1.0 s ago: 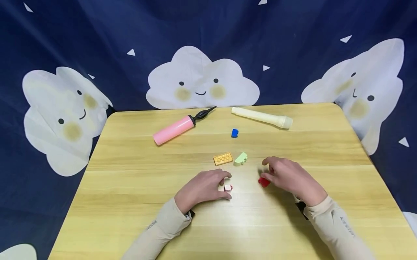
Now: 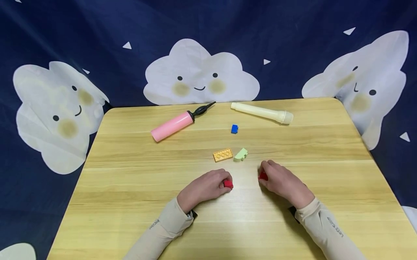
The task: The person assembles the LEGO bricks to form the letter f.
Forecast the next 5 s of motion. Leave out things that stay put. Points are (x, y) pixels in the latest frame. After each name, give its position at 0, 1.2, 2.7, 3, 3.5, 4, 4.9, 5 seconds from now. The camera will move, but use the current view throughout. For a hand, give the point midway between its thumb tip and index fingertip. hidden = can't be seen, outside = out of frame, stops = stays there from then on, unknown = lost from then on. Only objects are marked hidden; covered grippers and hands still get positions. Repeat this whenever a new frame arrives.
small red brick: (263, 176) (232, 186) (233, 184) (234, 185) (235, 185) stops
left hand: (229, 189) (232, 187) (233, 187) (233, 187) (229, 186) (220, 157) (216, 151) (216, 152)
right hand: (261, 178) (230, 187) (232, 188) stops

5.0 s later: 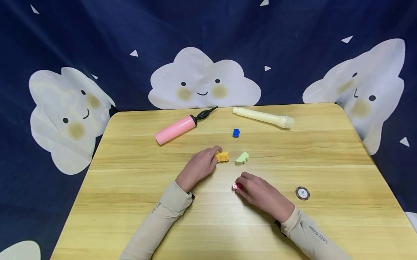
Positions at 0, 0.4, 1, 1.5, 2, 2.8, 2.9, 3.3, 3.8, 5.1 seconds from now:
flat yellow brick: (222, 157) (220, 159) (222, 162) (225, 173) (232, 182) (237, 180) (238, 181) stops
left hand: (217, 154) (217, 156) (218, 163) (222, 174) (227, 182) (237, 182) stops
right hand: (235, 190) (236, 188) (239, 189) (238, 188) (238, 188) (236, 184) (236, 184) (236, 183) (236, 185) (247, 144)

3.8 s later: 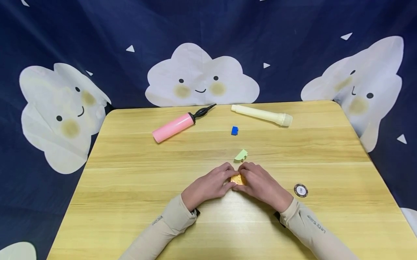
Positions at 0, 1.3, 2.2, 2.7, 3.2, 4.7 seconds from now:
small blue brick: (235, 131) (235, 131) (234, 131) (236, 129) (236, 134) (237, 172)
right hand: (236, 183) (246, 142) (234, 133) (236, 131) (237, 135) (236, 173)

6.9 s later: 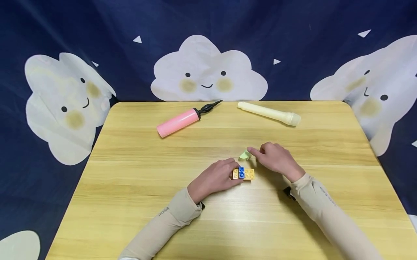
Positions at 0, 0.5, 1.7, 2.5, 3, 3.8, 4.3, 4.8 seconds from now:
flat yellow brick: (246, 174) (246, 174) (246, 174) (236, 174) (236, 173) (236, 173) (235, 173) (244, 169)
light green curved brick: (245, 155) (243, 156) (248, 151) (248, 168) (247, 170) (246, 170) (246, 170) (250, 157)
right hand: (255, 155) (248, 154) (243, 153) (241, 172) (240, 173) (240, 174) (240, 175) (243, 160)

